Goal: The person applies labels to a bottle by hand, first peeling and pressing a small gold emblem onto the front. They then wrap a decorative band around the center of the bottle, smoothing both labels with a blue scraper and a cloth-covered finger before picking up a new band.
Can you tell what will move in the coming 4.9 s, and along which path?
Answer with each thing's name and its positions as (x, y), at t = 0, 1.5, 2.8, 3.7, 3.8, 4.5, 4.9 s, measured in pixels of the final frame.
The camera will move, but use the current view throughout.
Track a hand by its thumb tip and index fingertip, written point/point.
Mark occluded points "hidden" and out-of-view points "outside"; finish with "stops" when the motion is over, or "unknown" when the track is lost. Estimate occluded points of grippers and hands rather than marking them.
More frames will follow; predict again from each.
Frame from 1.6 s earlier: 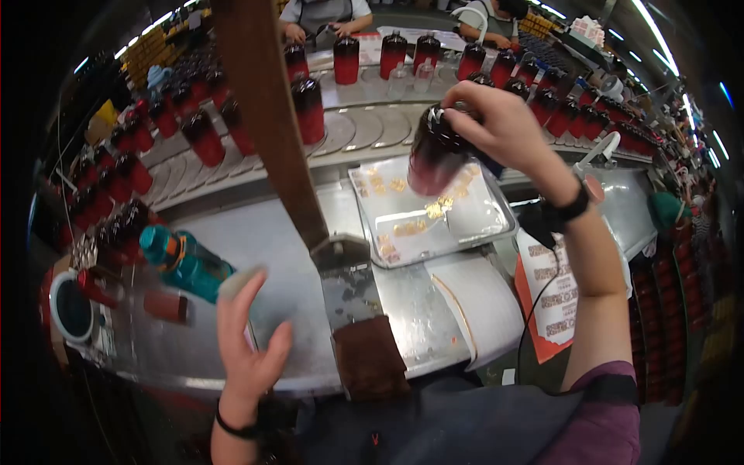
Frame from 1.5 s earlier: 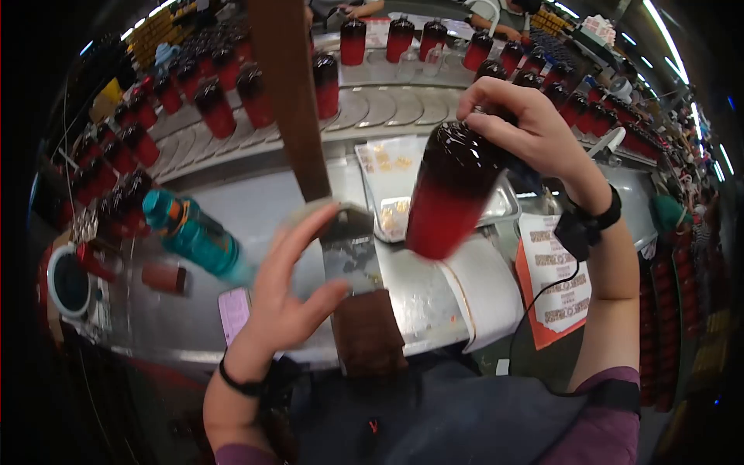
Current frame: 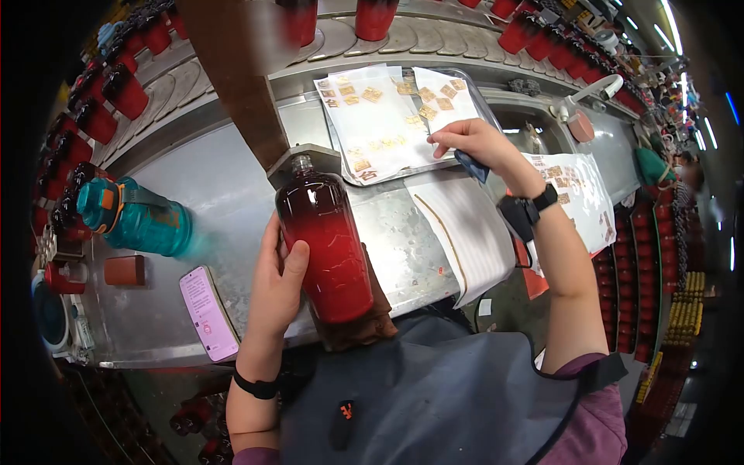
gold emblem and lettering decal: hidden (331, 252) (325, 225) (403, 158) (484, 111) (421, 186) (343, 283)
blue scraper: (472, 166) (384, 268) (366, 251) (452, 195) (514, 142) (525, 133) (424, 276)
left hand: (302, 240)/(288, 203) (298, 237)/(300, 200) (334, 251)/(274, 199) (306, 239)/(277, 195) (308, 240)/(294, 197) (306, 244)/(284, 200) (278, 227)/(280, 198)
right hand: (433, 137)/(430, 146) (327, 234)/(327, 227) (323, 203)/(322, 196) (417, 142)/(412, 137) (497, 107)/(493, 105) (506, 112)/(507, 108) (361, 254)/(347, 250)

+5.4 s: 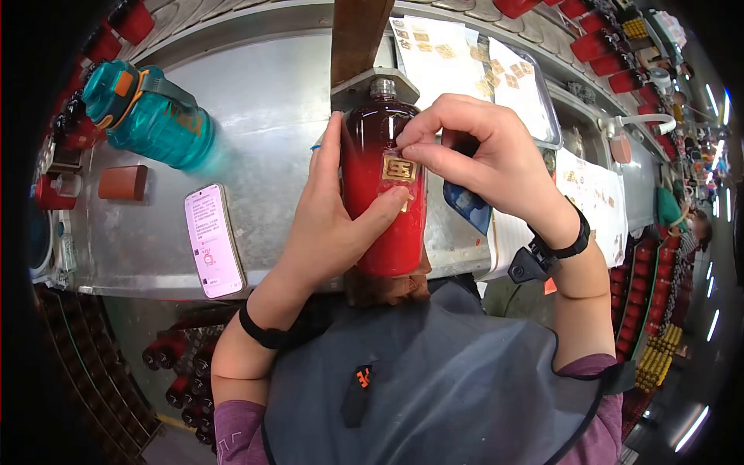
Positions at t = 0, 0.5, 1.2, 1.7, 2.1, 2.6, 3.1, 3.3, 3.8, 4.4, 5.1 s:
red and black glass bottle: (385, 188) (384, 189) (385, 189) (384, 188) (384, 185) (385, 186) (388, 184) (389, 185) (391, 180) stops
gold emblem and lettering decal: (399, 172) (398, 163) (398, 162) (400, 161) (399, 162) (400, 161) (399, 162) (400, 162) (399, 162) (399, 162) (409, 156)
blue scraper: (467, 205) (462, 195) (461, 194) (461, 193) (460, 192) (456, 193) (473, 185) (456, 219) (461, 214) (462, 202) (466, 181)
left hand: (398, 195)/(339, 125) (404, 194)/(338, 119) (405, 193)/(339, 119) (404, 192)/(338, 119) (404, 192)/(338, 120) (394, 171)/(331, 114) (386, 154)/(347, 103) (392, 146)/(358, 100) (378, 142)/(353, 98) (370, 141)/(356, 93) (400, 168)/(363, 95)

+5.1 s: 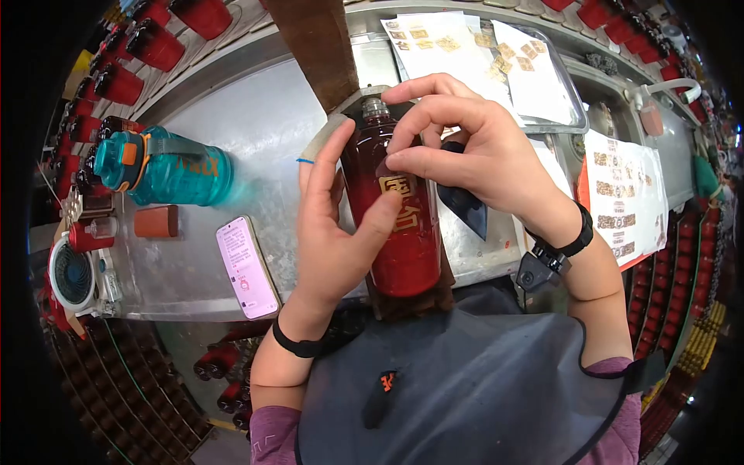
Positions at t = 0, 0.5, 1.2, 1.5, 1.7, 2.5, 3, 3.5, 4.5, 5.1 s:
blue scraper: (464, 205) (462, 206) (462, 196) (479, 225) (470, 241) (474, 260) (485, 201) (462, 232) (451, 241) (465, 239)
left hand: (396, 196)/(349, 124) (401, 197)/(350, 126) (394, 189)/(346, 123) (375, 183)/(348, 122) (390, 186)/(350, 122) (399, 210)/(343, 146) (367, 209)/(337, 148) (366, 245)/(350, 191) (399, 239)/(403, 217) (394, 236)/(406, 219)
right hand: (401, 168)/(396, 150) (400, 165)/(399, 149) (409, 143)/(404, 105) (430, 167)/(420, 127) (415, 193)/(416, 127) (423, 221)/(421, 155) (493, 143)/(453, 159) (474, 228)/(474, 195) (460, 230)/(454, 201) (475, 229)/(470, 200)

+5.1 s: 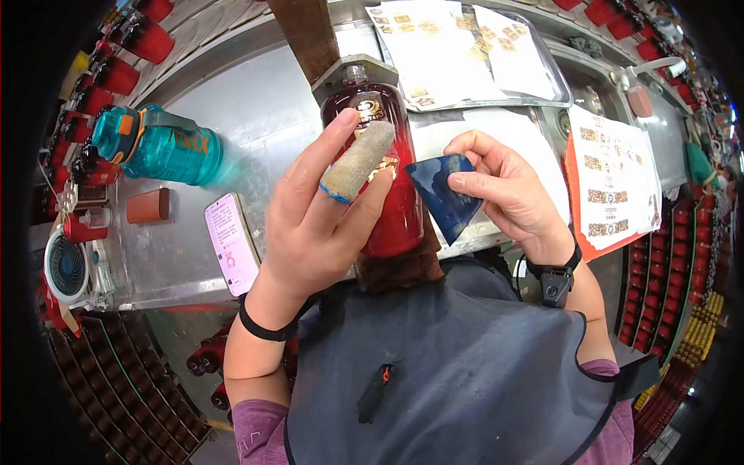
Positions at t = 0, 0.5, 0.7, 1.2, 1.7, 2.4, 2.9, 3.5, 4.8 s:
blue scraper: (445, 192) (459, 186) (478, 174) (442, 203) (446, 194) (438, 159) (441, 161) (452, 183) (444, 197)
left hand: (372, 187)/(380, 163) (373, 205)/(379, 184) (336, 172)/(318, 132) (358, 156)/(322, 117) (379, 163)/(323, 113) (375, 201)/(374, 164) (387, 211)/(387, 173) (356, 202)/(353, 165) (362, 144)/(321, 101)
right hand: (454, 181)/(448, 153) (463, 167)/(449, 149) (469, 125)/(448, 139) (391, 169)/(408, 100) (397, 151)/(401, 108) (435, 150)/(426, 121) (441, 145)/(430, 123) (429, 120)/(420, 133) (385, 149)/(403, 97)

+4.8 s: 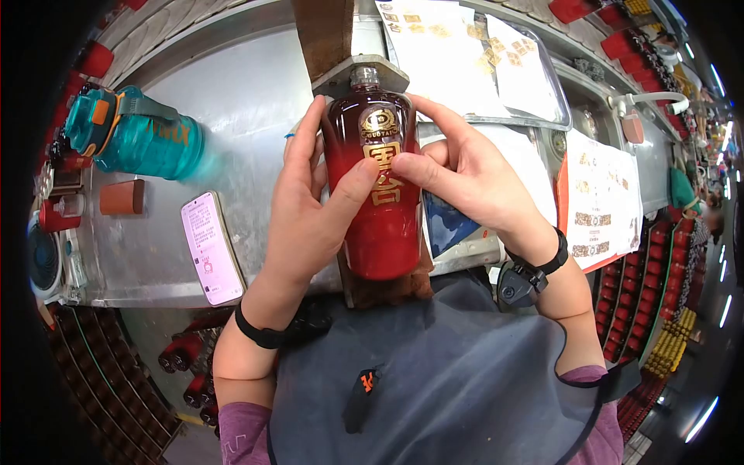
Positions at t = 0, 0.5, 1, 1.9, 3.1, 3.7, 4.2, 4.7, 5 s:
blue scraper: (449, 223) (451, 214) (448, 192) (449, 182) (445, 195) (436, 186) stops
left hand: (371, 162)/(325, 103) (366, 153)/(332, 102) (371, 121)/(351, 83) (377, 132)/(371, 117) (363, 137)/(362, 122) (371, 128)/(361, 119) (371, 127)/(364, 116) (369, 129)/(361, 113) (361, 126)/(360, 118)
right hand: (395, 168)/(413, 108) (395, 159)/(404, 108) (390, 129)/(396, 96) (399, 139)/(405, 115) (397, 134)/(405, 126) (396, 127)/(409, 122) stops

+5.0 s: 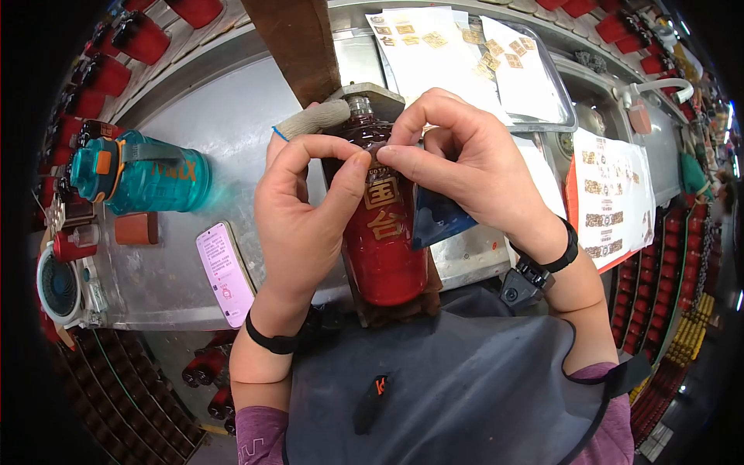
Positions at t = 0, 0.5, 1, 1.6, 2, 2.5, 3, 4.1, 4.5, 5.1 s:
blue scraper: (437, 220) (436, 218) (436, 218) (458, 151) (478, 186) (445, 204) (443, 201) (431, 209) (439, 216) (431, 211)
left hand: (356, 163)/(354, 155) (360, 162)/(353, 154) (362, 163)/(352, 150) (364, 162)/(352, 138) (375, 171)/(367, 159) (367, 162)/(362, 149) (364, 170)/(356, 156) (362, 161)/(351, 155) stops
right hand: (391, 159)/(401, 154) (390, 158)/(399, 155) (390, 160)/(401, 149) (453, 83)/(421, 105) (433, 121)/(416, 119) (395, 154)/(405, 146) (396, 163)/(402, 142) (389, 156)/(403, 145) (390, 159)/(401, 156) (384, 156)/(398, 148)

